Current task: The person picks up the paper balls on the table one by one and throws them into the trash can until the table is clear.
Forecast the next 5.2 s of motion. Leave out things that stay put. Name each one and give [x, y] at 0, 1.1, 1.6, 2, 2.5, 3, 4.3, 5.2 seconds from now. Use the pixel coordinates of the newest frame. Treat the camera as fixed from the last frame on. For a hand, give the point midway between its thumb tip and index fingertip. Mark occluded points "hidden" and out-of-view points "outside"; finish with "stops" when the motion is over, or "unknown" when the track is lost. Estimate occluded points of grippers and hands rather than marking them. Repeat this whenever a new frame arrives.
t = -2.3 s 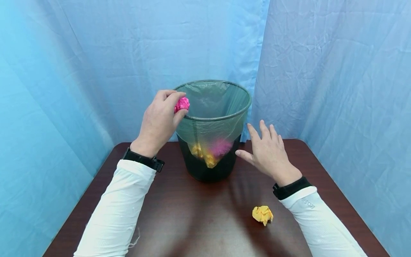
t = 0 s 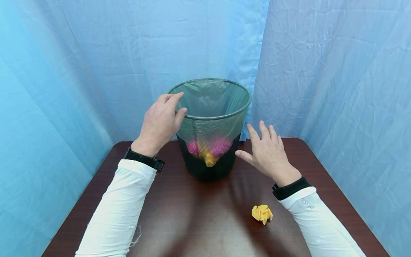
left hand: [186, 102] [180, 111] [177, 118] [175, 124] [175, 133] [175, 143] [179, 165] unknown

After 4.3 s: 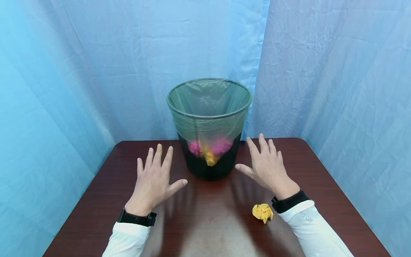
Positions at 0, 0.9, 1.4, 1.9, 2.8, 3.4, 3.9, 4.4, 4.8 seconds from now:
right hand: [244, 152] [243, 168] [243, 180] [246, 195] [250, 205] [251, 208] [252, 209] [250, 206] [248, 199]

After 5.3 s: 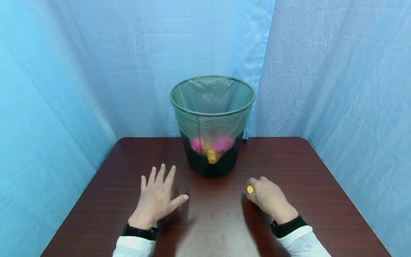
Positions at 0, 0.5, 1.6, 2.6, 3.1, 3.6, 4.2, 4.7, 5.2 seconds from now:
left hand: [182, 181] [182, 174] [181, 159] unknown
right hand: [249, 191] [251, 182] [253, 162] [254, 145] [254, 134] [256, 126] [258, 113] [255, 102] [243, 94]

